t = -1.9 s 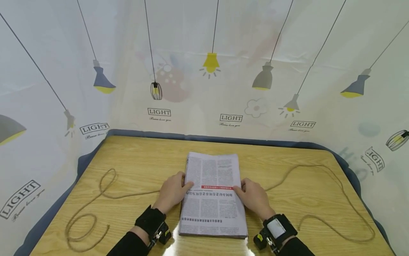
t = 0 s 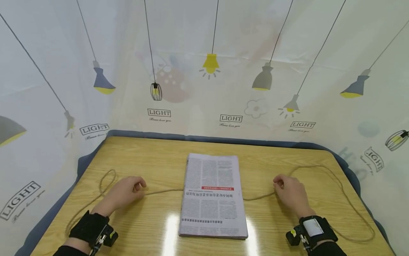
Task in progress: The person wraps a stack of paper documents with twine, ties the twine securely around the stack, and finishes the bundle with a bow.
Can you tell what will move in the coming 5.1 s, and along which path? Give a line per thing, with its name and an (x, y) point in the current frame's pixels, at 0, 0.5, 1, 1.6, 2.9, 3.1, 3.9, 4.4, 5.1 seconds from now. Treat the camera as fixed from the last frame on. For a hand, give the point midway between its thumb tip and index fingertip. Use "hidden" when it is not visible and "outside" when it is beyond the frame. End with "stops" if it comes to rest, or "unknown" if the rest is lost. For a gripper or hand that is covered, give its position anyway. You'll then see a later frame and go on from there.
length of brown twine: (176, 189) (176, 190) (176, 190) (176, 189) (175, 189) (175, 189) (185, 190) (193, 182) (213, 153)
left hand: (149, 187) (143, 192) (142, 190) (135, 169) (182, 144) (189, 146) (171, 139) (168, 140) (185, 156)
right hand: (270, 180) (266, 181) (259, 182) (255, 181) (205, 157) (197, 156) (222, 140) (255, 135) (296, 127)

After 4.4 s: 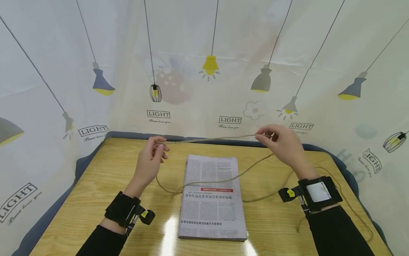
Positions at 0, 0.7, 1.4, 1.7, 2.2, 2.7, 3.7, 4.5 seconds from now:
length of brown twine: (192, 183) (212, 154) (215, 181) (215, 182) (217, 180) (219, 183) (221, 186) (229, 187)
left hand: (167, 142) (184, 157) (189, 175) (190, 175) (197, 177) (204, 179) (206, 181) (222, 186)
right hand: (254, 136) (295, 129) (303, 144) (294, 158) (320, 144) (292, 159) (251, 179) (261, 184)

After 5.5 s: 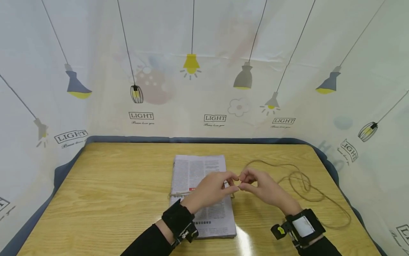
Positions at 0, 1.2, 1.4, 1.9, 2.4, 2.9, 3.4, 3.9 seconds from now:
length of brown twine: (239, 182) (241, 173) (243, 172) (250, 180) (250, 182) (249, 183) (249, 183) (245, 176)
left hand: (238, 182) (224, 168) (240, 169) (247, 178) (245, 180) (235, 170) (231, 166) (224, 158)
right hand: (238, 181) (267, 175) (255, 177) (262, 172) (277, 181) (293, 175) (266, 186) (280, 158)

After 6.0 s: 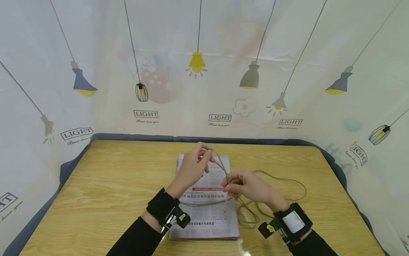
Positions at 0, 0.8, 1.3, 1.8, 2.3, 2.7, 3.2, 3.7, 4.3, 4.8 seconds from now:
length of brown twine: (233, 196) (233, 196) (238, 198) (239, 199) (230, 193) (230, 195) (218, 196) (207, 195) (205, 201) (204, 187)
left hand: (212, 150) (207, 200) (206, 184) (207, 175) (202, 177) (197, 182) (168, 192) (138, 200) (174, 200) (129, 186)
right hand: (224, 180) (216, 169) (207, 176) (208, 179) (236, 170) (246, 176) (251, 167) (258, 164) (234, 185) (240, 172)

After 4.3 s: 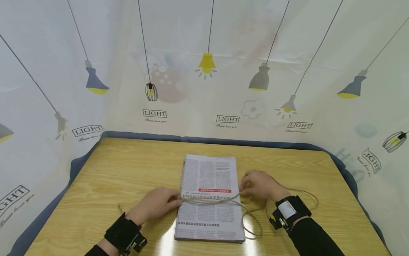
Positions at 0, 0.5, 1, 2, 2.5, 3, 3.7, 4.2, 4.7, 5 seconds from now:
length of brown twine: (211, 202) (211, 188) (207, 196) (210, 188) (212, 193) (212, 188) (209, 186) (209, 188) (210, 183) (213, 181)
left hand: (180, 200) (136, 184) (163, 189) unknown
right hand: (240, 188) (247, 175) (243, 180) (249, 175) (240, 184) (240, 177) (234, 167) (237, 169) (251, 181) (254, 189)

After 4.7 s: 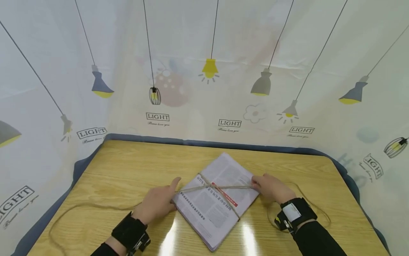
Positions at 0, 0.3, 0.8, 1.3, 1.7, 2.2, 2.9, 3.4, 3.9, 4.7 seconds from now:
length of brown twine: (212, 186) (214, 184) (215, 183) (213, 184) (213, 189) (212, 194) (213, 193) (213, 191) (213, 191) (213, 194)
left hand: (181, 189) (179, 178) (185, 177) (180, 188) (175, 187) (172, 190) (178, 190) stops
right hand: (252, 185) (256, 193) (250, 203) (250, 192) (252, 192) (253, 195) (252, 192) stops

